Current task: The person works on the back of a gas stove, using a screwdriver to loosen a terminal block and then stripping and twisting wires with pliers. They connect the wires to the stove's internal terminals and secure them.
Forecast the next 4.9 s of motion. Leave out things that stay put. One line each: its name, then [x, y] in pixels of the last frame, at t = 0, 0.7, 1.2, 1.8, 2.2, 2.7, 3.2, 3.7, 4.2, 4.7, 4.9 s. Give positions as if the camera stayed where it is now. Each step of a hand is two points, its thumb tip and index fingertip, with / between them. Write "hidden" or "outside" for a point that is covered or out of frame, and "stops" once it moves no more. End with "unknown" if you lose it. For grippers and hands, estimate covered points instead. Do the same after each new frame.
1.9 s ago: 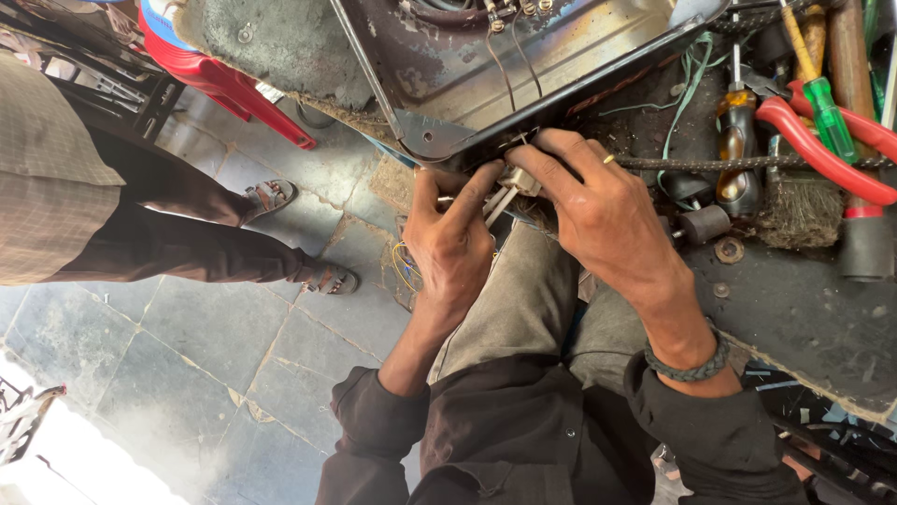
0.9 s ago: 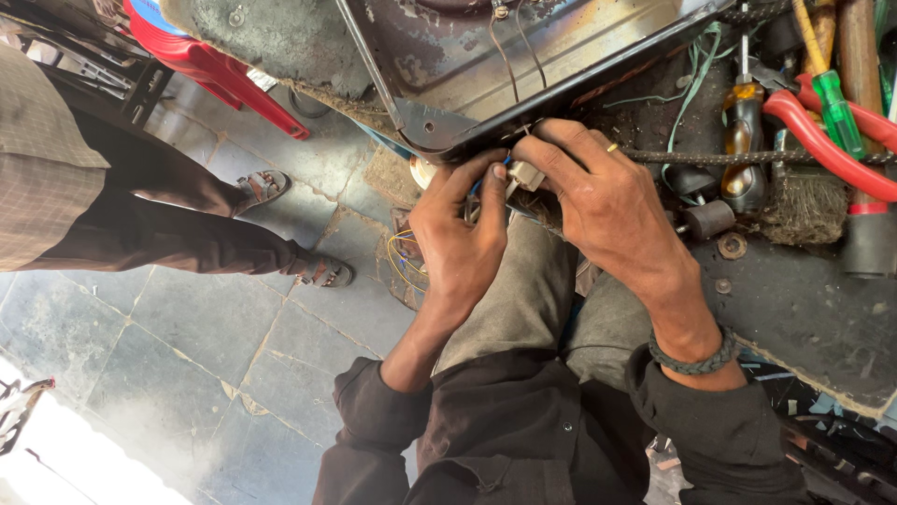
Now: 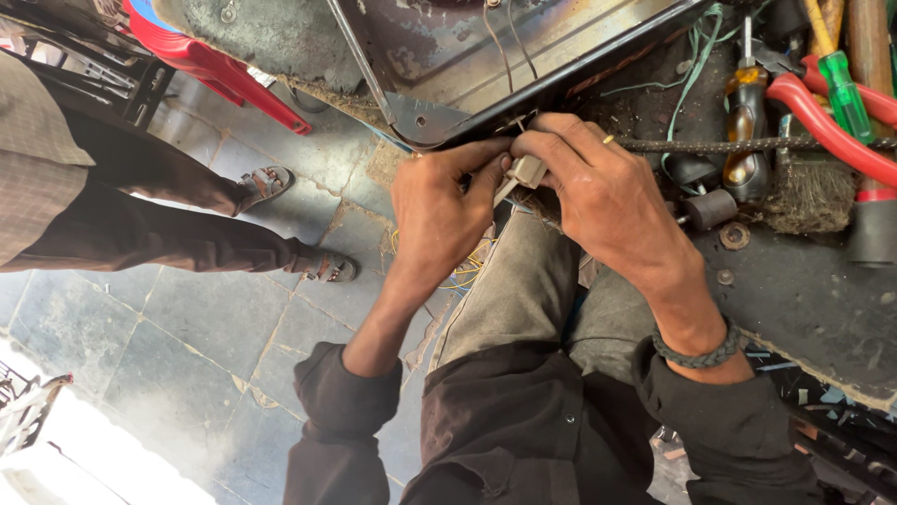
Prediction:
beige terminal block: [527, 171] [518, 165] [520, 167] [516, 167] [516, 165] [517, 165] [516, 160] [516, 154] [516, 155] [514, 149] [515, 147]
left hand: [502, 157]/[506, 136] [489, 153]/[491, 139] [491, 154]/[495, 141] [493, 169]/[496, 144] [520, 191]/[490, 144] [509, 187]/[491, 148] [510, 187]/[492, 146] [474, 178]/[469, 155] [481, 185]/[474, 165] [498, 185]/[483, 145] [476, 168]/[482, 133]
right hand: [542, 165]/[528, 141] [534, 162]/[515, 132] [532, 166]/[516, 129] [538, 162]/[518, 130] [525, 163]/[515, 133] [530, 171]/[513, 132] [530, 161]/[510, 126] [526, 162]/[507, 124] [527, 160]/[506, 121] [523, 165]/[513, 122] [534, 155]/[520, 111]

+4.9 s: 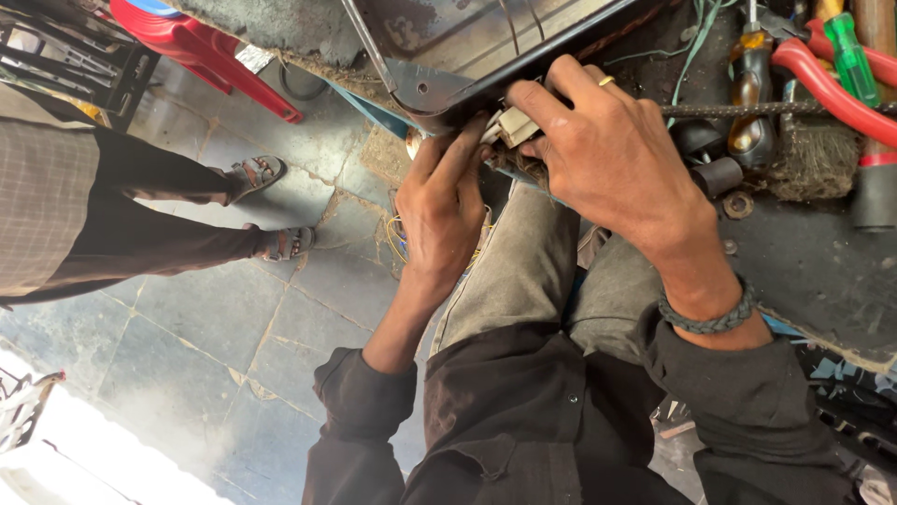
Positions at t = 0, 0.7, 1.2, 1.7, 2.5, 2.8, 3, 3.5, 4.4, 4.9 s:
metal stove body: [484, 39] [484, 39] [484, 39] [471, 42] [486, 24] [477, 23] [478, 25] [473, 23] [478, 18] [510, 8]
beige terminal block: [516, 126] [515, 128] [521, 119] [508, 116] [515, 109] [516, 106] [518, 106] [516, 108] [516, 108] [512, 50]
left hand: [476, 151]/[481, 113] [488, 152]/[486, 139] [486, 141]/[489, 126] [488, 139]/[471, 112] [492, 124]/[477, 81] [497, 115]/[472, 86] [497, 115]/[471, 82] [530, 135]/[476, 85] [534, 143]/[492, 70] [540, 73]/[489, 13]
right hand: [535, 135]/[519, 89] [534, 128]/[521, 95] [520, 120]/[538, 57] [537, 119]/[511, 68] [526, 128]/[553, 101] [529, 144]/[528, 124] [530, 138]/[534, 130] [543, 133]/[548, 133] [460, 181]/[515, 147] [443, 165]/[514, 108]

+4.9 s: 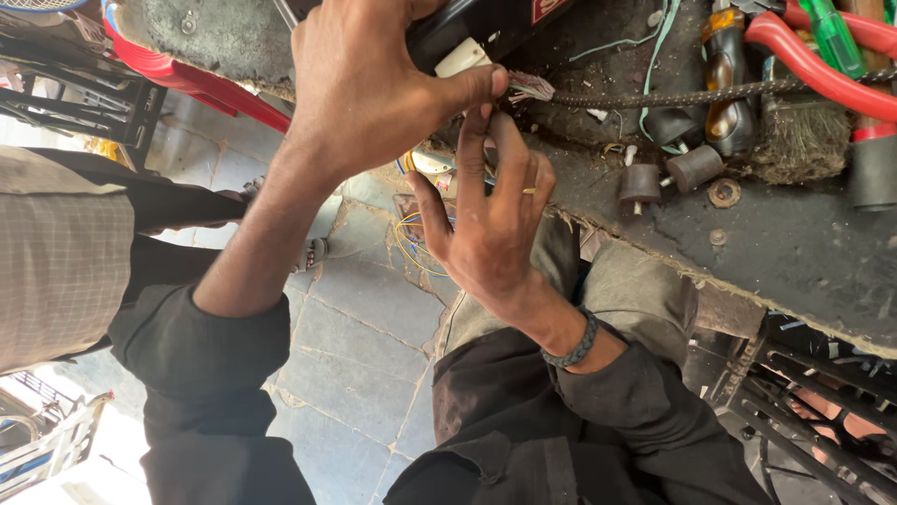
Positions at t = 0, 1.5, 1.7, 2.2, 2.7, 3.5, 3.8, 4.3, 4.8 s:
metal stove body: [462, 14] outside outside outside outside outside outside [582, 67] [568, 125]
beige terminal block: [462, 60] [491, 122] [489, 114] [485, 96] [484, 89] [488, 127] [525, 198] [587, 326] [553, 308]
left hand: [497, 80]/[439, 23] [496, 152]/[466, 81] [505, 162]/[469, 66] [434, 101]/[464, 104] [421, 80]/[429, 67] [390, 21]/outside outside [418, 62]/[395, 29] [389, 130]/[399, 30]
right hand: [413, 178]/[476, 116] [522, 137]/[513, 55] [517, 130]/[482, 53] [518, 115]/[489, 54] [518, 110]/[487, 48] [520, 139]/[495, 88] [564, 196]/[546, 166] [622, 314]/[625, 330] [614, 384]/[623, 386]

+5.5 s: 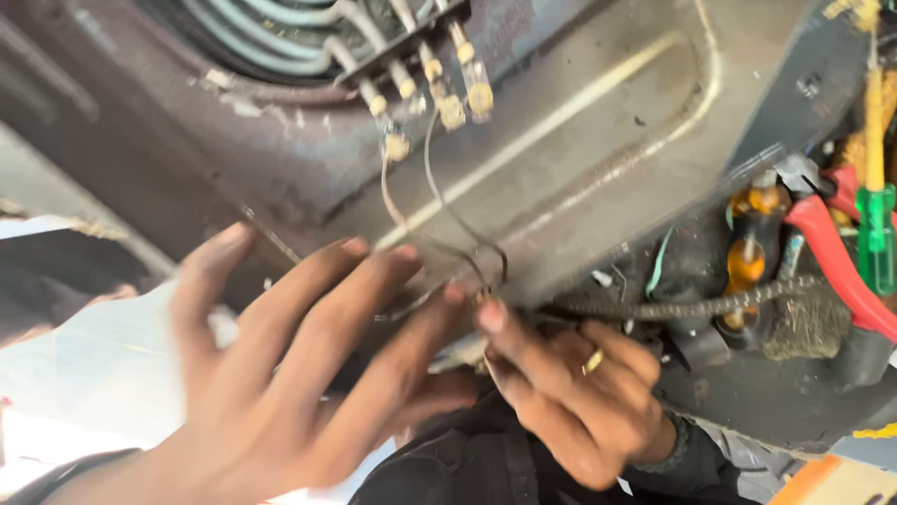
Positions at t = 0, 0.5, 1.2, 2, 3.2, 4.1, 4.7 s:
metal stove body: [448, 119] [379, 76] [385, 70] [394, 69] [393, 76] [430, 83] [434, 84]
beige terminal block: [462, 353] [440, 202] [443, 156] [443, 165] [450, 181] [443, 166] [435, 163]
dark rubber foot with bolt: [656, 222] [656, 222] [643, 205] [626, 164] stops
left hand: [479, 366]/[441, 283] [456, 234]/[400, 179] [450, 176]/[411, 124] [449, 186]/[413, 133] [452, 203]/[462, 169] [429, 158]/[415, 135] [383, 121]/[409, 105]
right hand: [499, 361]/[524, 351] [490, 204]/[490, 198] [676, 235]/[671, 192] [665, 177]/[667, 160] [478, 191]/[480, 183] [459, 176]/[477, 167] [456, 177]/[465, 161]

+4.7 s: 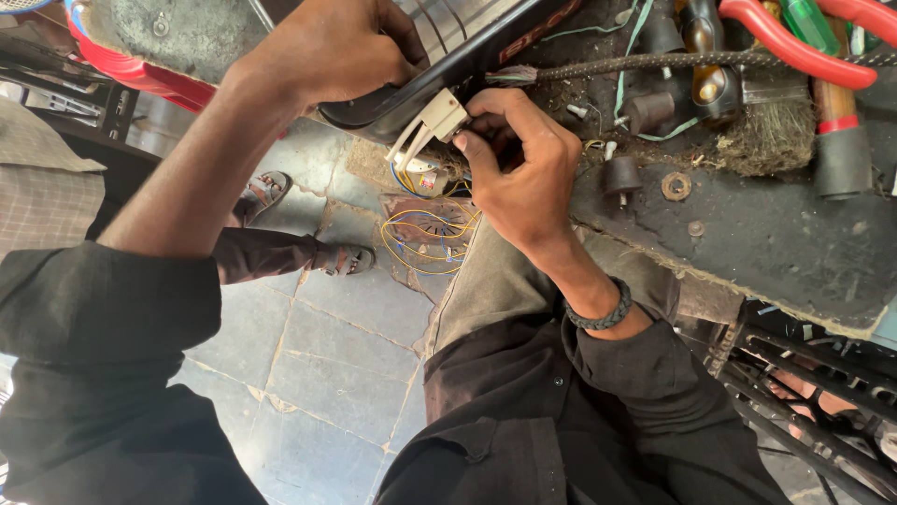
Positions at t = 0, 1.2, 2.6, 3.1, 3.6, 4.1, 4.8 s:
metal stove body: [442, 35] [445, 37] outside [393, 6] [395, 17] [390, 16] [396, 6]
green-handled screwdriver with yellow sleeve: [809, 22] [809, 22] [809, 22] [809, 22] [824, 14] [837, 7] [563, 215]
left hand: [389, 76]/[417, 60] [407, 88]/[428, 69] [449, 166]/[454, 74] [437, 153]/[448, 82] [435, 144]/[446, 99] [447, 136]/[457, 80] [447, 147]/[466, 85]
right hand: [464, 130]/[472, 111] [458, 131]/[468, 113] [455, 126]/[468, 111] [455, 138]/[472, 127] [698, 51]/[702, 46] [790, 22]/[807, 16] [576, 245]/[595, 219]

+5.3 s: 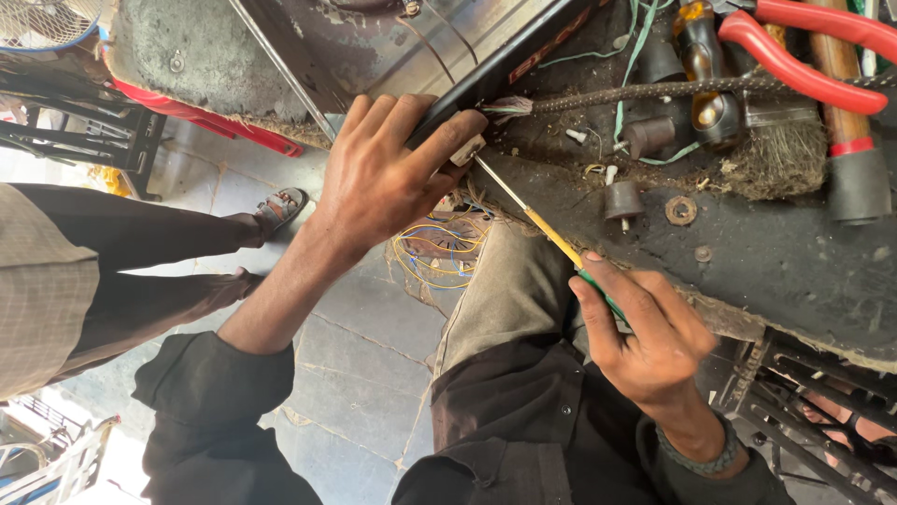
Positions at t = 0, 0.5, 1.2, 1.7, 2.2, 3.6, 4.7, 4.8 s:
green-handled screwdriver with yellow sleeve: [563, 247] [558, 245] [559, 247] [563, 243] [546, 251] [546, 240] stops
right hand: [577, 279]/[596, 258] [563, 272]/[582, 253] [558, 267]/[589, 258] [560, 265]/[591, 253] [550, 272]/[562, 257] [558, 275]/[554, 241] [562, 257]/[562, 227] [561, 258]/[548, 238]

